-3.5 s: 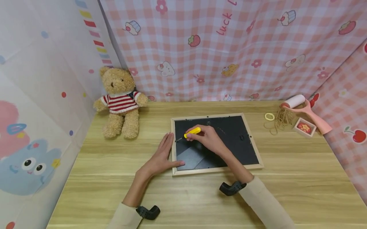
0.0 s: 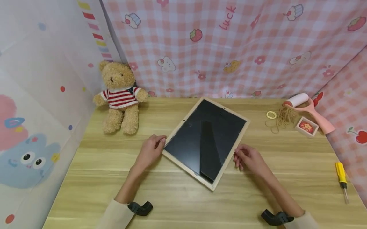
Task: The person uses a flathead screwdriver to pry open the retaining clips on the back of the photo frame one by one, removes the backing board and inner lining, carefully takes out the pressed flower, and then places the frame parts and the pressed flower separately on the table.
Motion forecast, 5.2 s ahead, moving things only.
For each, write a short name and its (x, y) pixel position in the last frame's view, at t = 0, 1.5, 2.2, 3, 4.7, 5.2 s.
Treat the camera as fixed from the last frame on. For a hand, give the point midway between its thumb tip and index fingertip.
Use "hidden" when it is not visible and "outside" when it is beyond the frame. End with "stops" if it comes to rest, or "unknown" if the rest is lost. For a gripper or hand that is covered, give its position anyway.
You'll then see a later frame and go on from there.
black backing board with stand: (205, 141) (206, 142) (201, 140) (203, 132) (301, 179) (303, 178)
left hand: (166, 137) (176, 134) (173, 134) (177, 129) (275, 170) (279, 173)
right hand: (231, 152) (206, 133) (202, 131) (225, 122) (319, 174) (323, 175)

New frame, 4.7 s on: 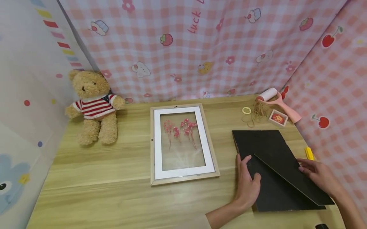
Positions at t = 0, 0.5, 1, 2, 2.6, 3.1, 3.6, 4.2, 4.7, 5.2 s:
large dark pink pressed flower sprig: (189, 130) (189, 130) (189, 130) (189, 130) (189, 130) (188, 129) (188, 126) (199, 120) (223, 115) (230, 112)
left hand: (252, 162) (256, 164) (245, 159) (156, 137) unknown
right hand: (291, 161) (295, 162) (288, 151) (209, 128) (193, 144) (193, 146) (194, 144) (203, 138) (224, 131) (233, 125)

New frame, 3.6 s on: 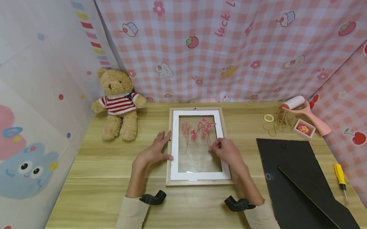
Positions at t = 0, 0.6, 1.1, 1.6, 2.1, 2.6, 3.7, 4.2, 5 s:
large dark pink pressed flower sprig: (206, 129) (218, 124) (244, 121) (251, 118) stops
right hand: (211, 148) (221, 143) (243, 137) (253, 131) (254, 130) (243, 128) (198, 142) (195, 144) (193, 144)

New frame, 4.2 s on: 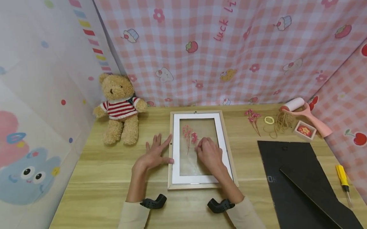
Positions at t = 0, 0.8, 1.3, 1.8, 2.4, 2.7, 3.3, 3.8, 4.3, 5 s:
small pink pressed flower sprig: (194, 138) (191, 138) (191, 138) (197, 133) (227, 120) (240, 116) stops
right hand: (196, 147) (194, 146) (196, 147) (199, 142) (227, 129) (239, 125) (243, 124) (238, 123) (208, 136) (189, 142)

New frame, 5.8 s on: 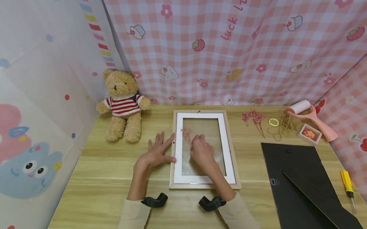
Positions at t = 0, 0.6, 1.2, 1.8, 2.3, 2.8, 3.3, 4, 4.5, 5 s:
pale pink pressed flower sprig: (187, 135) (182, 138) (200, 129) (229, 123) (237, 117) stops
right hand: (193, 145) (193, 149) (206, 140) (233, 134) (244, 128) (241, 129) (228, 148) (224, 148) (223, 143) (221, 140)

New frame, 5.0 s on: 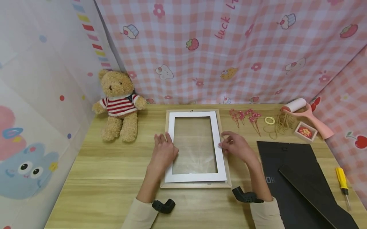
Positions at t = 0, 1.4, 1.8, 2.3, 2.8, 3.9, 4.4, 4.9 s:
white paper mat: (194, 145) (250, 154) (265, 167) (268, 175) stops
left hand: (170, 138) (216, 142) (238, 156) (243, 166) (245, 170) (164, 136) (166, 138) (166, 138)
right hand: (217, 138) (273, 151) (288, 162) (288, 171) (290, 174) (224, 141) (220, 143) (220, 143)

